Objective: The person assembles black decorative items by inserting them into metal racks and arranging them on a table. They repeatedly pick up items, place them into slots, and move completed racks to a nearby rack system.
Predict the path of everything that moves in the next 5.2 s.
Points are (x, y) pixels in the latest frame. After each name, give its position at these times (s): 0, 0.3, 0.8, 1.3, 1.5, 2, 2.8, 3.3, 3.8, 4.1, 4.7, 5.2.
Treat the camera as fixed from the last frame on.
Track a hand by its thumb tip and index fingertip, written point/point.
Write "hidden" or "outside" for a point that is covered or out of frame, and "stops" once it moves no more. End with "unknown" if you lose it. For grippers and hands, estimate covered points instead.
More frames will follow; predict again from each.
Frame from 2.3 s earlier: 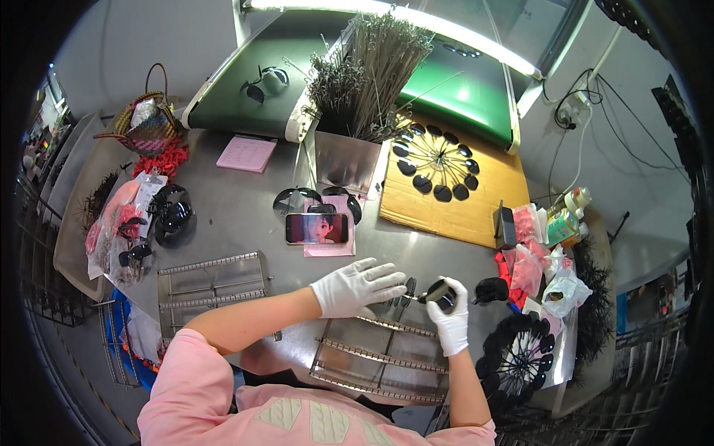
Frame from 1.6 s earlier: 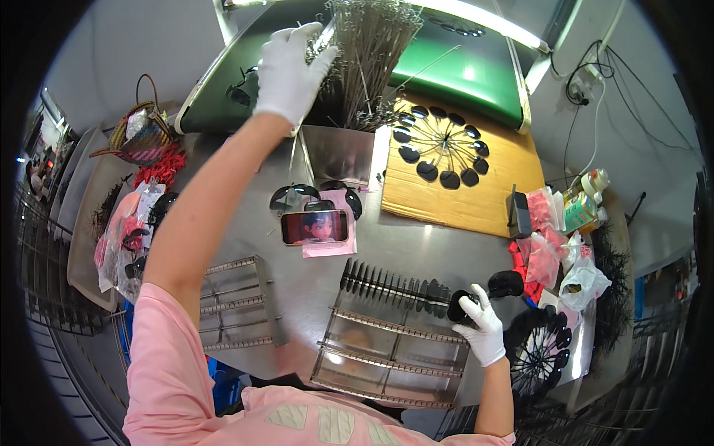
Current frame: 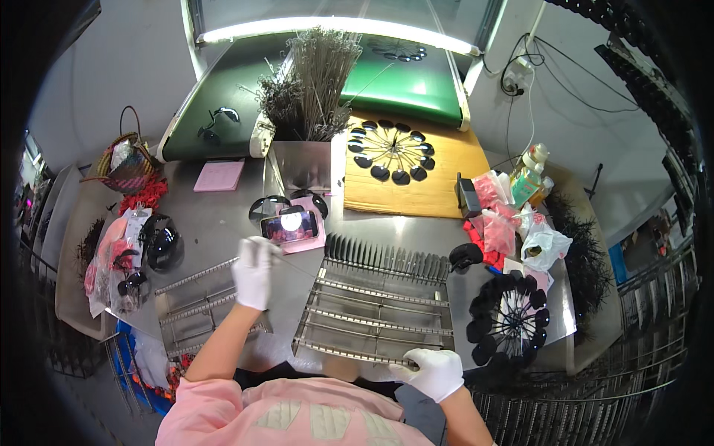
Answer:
metal slotted rack: (376, 313) (389, 340) (394, 345) (388, 341) (389, 339) (376, 335) (362, 318) (359, 314) (343, 302) stops
thin metal rod: (284, 262) (269, 237) (292, 265) (335, 283) (328, 284) (366, 291) (367, 272) hidden hidden hidden hidden hidden
black shield lens: hidden hidden hidden hidden hidden hidden hidden hidden hidden (226, 281) (177, 331) (179, 293)
black shield lens: hidden hidden hidden hidden hidden hidden hidden hidden hidden (178, 310) (119, 326) (113, 328)
black plastic hook: hidden hidden hidden hidden hidden hidden hidden hidden hidden (197, 290) (133, 331) (119, 338)
left hand: (264, 241)/(266, 243) (253, 219)/(258, 222) (283, 253)/(286, 255) (307, 262)/(312, 270) (273, 249)/(287, 259) (309, 263)/(310, 279) (321, 272)/(313, 272) (314, 272)/(308, 275) (210, 190)/(213, 193) (173, 277)/(183, 285) (139, 331)/(145, 333) (120, 337)/(132, 340)
right hand: (393, 369)/(409, 362) (407, 395)/(425, 389) (410, 403)/(426, 399) (408, 399)/(424, 395) (405, 399)/(420, 394) (391, 398)/(407, 392) (422, 254)/(422, 261) (338, 331)/(336, 309) (318, 334)/(308, 319) (230, 278)/(212, 289) (180, 322)/(158, 316) (170, 292)/(178, 297)

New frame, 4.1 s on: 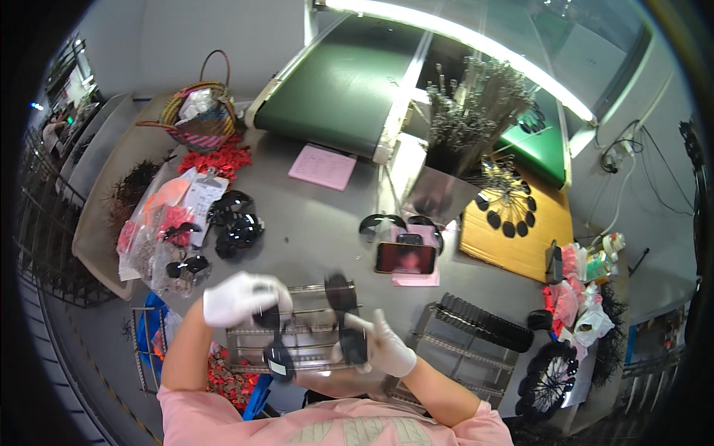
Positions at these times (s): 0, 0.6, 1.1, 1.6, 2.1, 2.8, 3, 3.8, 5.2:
black shield lens: (347, 318) (259, 355) (251, 293) (243, 295) (234, 292) stops
black shield lens: (273, 338) (167, 323) (157, 323) (166, 311) (247, 342) (251, 293) (249, 293) (243, 290) (243, 290)
black shield lens: hidden (190, 267) (190, 267) (190, 267) (190, 267) (190, 267) (188, 264) (260, 285) (254, 288)
black shield lens: hidden (177, 230) (177, 230) (177, 230) (177, 230) (183, 229) (180, 227) (174, 264) (258, 331)
black plastic hook: (307, 321) (187, 333) (165, 337) (172, 333) (195, 311) hidden hidden hidden hidden
black plastic hook: hidden hidden (180, 250) (180, 250) (180, 250) hidden hidden (188, 280) (237, 321)
left hand: (275, 300)/(282, 307) (197, 336)/(205, 339) (168, 338)/(183, 342) (178, 333)/(187, 339) (197, 323)/(206, 329) (182, 244)/(180, 242) (173, 242)/(172, 240) (186, 285)/(198, 290) (232, 322)/(236, 330)
right hand: (358, 319)/(327, 323) (265, 343)/(237, 334) (243, 292)/(249, 298) (242, 306)/(253, 295) (259, 334)/(233, 324) (248, 292)/(255, 290) (246, 298)/(263, 299) (259, 286)/(254, 273) (246, 335)/(227, 300)

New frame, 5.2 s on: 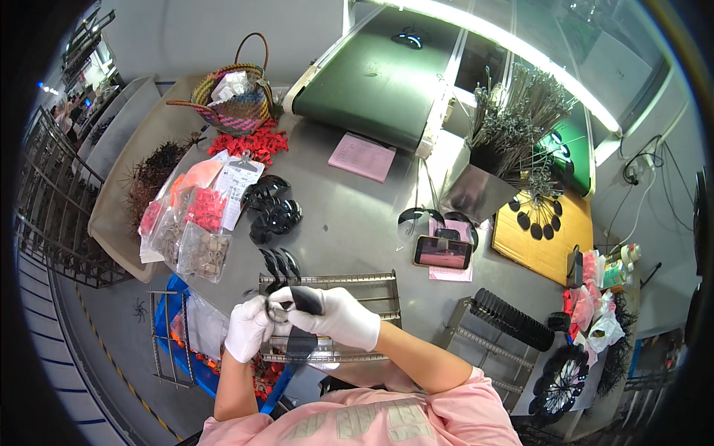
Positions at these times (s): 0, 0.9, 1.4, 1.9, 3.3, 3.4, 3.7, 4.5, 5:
black shield lens: (303, 321) (320, 279) (303, 281) hidden hidden (310, 277) stops
black shield lens: hidden hidden hidden (242, 252) (314, 275) (321, 277) stops
black shield lens: hidden hidden hidden (186, 206) (289, 280) (327, 323) (361, 279) (329, 280) (331, 279)
black plastic hook: hidden hidden hidden (201, 248) (261, 320) (293, 316) (217, 311) hidden hidden
left hand: (273, 311)/(274, 319) (246, 213)/(240, 203) (237, 203)/(232, 201) (196, 260)/(189, 252) (277, 321)/(282, 317) (290, 311)/(294, 312) (193, 289)/(202, 280) (260, 189)/(256, 192) (271, 258)/(268, 245)
right hand: (292, 325)/(272, 288) (311, 280)/(317, 279) (300, 284)/(319, 280) (284, 261)/(283, 273) (313, 264)/(315, 277) (309, 312)/(289, 299) (350, 285)/(349, 261) (330, 276)/(344, 273) (331, 249)/(291, 255)

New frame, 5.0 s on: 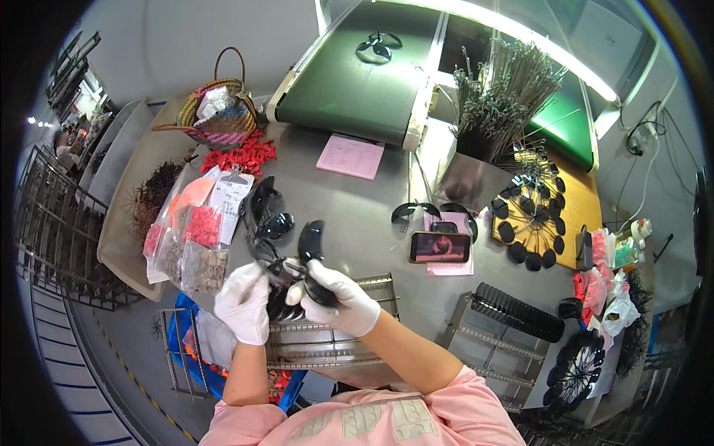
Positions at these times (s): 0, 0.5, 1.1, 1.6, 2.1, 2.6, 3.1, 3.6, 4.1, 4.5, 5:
black shield lens: (314, 262) (362, 278) (340, 283) stops
black shield lens: (262, 221) (215, 260) (252, 256) (341, 335) (361, 282) (348, 285) stops
black shield lens: hidden hidden hidden hidden hidden hidden (333, 276) (379, 278) (363, 279) stops
black shield lens: hidden hidden hidden hidden hidden hidden (246, 293) (229, 269) (266, 265) (313, 283) (398, 282)
black plastic hook: (274, 268) (235, 272) (258, 289) (298, 304) hidden hidden hidden hidden hidden hidden hidden
black plastic hook: hidden hidden hidden hidden hidden hidden (284, 289) (246, 285) (272, 293) (289, 327) (225, 309)
left hand: (259, 271)/(254, 260) (235, 275)/(251, 288) (269, 294)/(272, 299) (290, 302)/(296, 315) (218, 226)/(213, 211) (238, 206)/(234, 206) (295, 283)/(295, 277) (247, 284)/(262, 296) (281, 292)/(291, 299) (303, 326)/(310, 322) (196, 296)/(207, 284)
right hand: (314, 259)/(277, 267) (353, 272)/(348, 268) (332, 281)/(348, 281) (348, 319)/(317, 310) (355, 281)/(354, 280) (345, 271)/(356, 269) (328, 276)/(302, 277) (376, 274)/(373, 275) (366, 279)/(369, 279) (351, 278)/(349, 285) (391, 275)/(386, 266)

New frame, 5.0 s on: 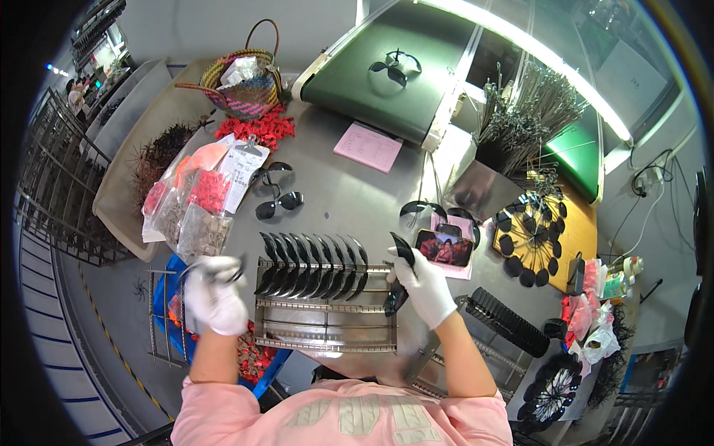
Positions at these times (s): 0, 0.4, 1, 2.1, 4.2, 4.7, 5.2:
black shield lens: (402, 273) (373, 269) hidden (374, 270) stops
black shield lens: (279, 205) (279, 205) (360, 250) (389, 268) stops
black shield lens: (273, 171) (272, 171) (281, 218) (289, 256) (267, 330) stops
black plastic hook: (274, 190) (273, 189) (308, 244) (281, 290) hidden hidden hidden
left hand: (204, 255)/(215, 245) (259, 180)/(244, 164) (307, 252)/(304, 242) (290, 300)/(288, 307) unknown
right hand: (397, 266)/(391, 257) (378, 278)/(380, 264) (359, 242)/(327, 247) (385, 266)/(398, 262) (263, 343)/(281, 337) (540, 190)/(550, 185) (535, 150)/(536, 154)

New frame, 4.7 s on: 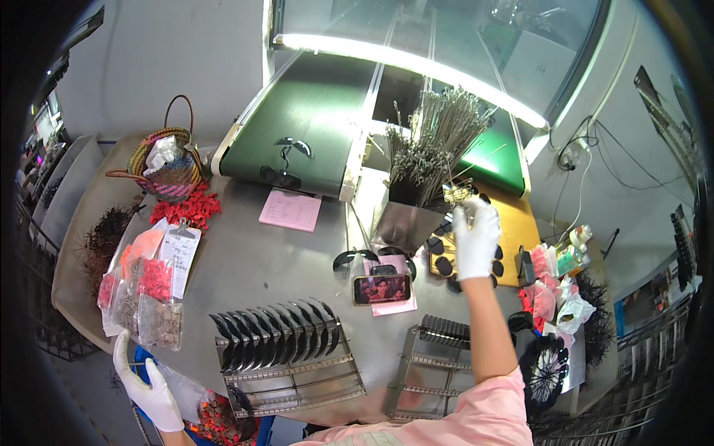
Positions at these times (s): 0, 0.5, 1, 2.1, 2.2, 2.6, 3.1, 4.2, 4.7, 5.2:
thin metal rod: hidden hidden hidden (86, 261) (121, 336) (208, 346) (219, 354) (210, 352) (237, 345) (274, 338)
black shield lens: (226, 342) (226, 342) (226, 342) (226, 342) (226, 342) hidden hidden hidden (257, 333) (253, 342)
black shield lens: (335, 326) (335, 326) (335, 326) (335, 326) hidden hidden hidden hidden hidden (319, 334)
black shield lens: (240, 399) (240, 399) (240, 399) (240, 399) (240, 399) (240, 399) (240, 399) (240, 399) (253, 408) (252, 407)
left hand: (145, 364)/(119, 335) (159, 360)/(138, 332) (316, 191)/(324, 177) (89, 258)/(87, 249) (115, 319)/(115, 315) (186, 349)/(185, 347) (190, 356)/(191, 355) (200, 343)/(205, 341) (222, 347)/(224, 343) (241, 362)/(223, 345)
right hand: (458, 210)/(466, 203) (448, 172)/(451, 175) (441, 172)/(443, 169) (316, 323)/(298, 315) (272, 342)/(246, 332) (254, 348)/(231, 334) (267, 367)/(235, 348) (298, 355)/(263, 338) (322, 322)/(297, 304) (323, 327)/(301, 296)

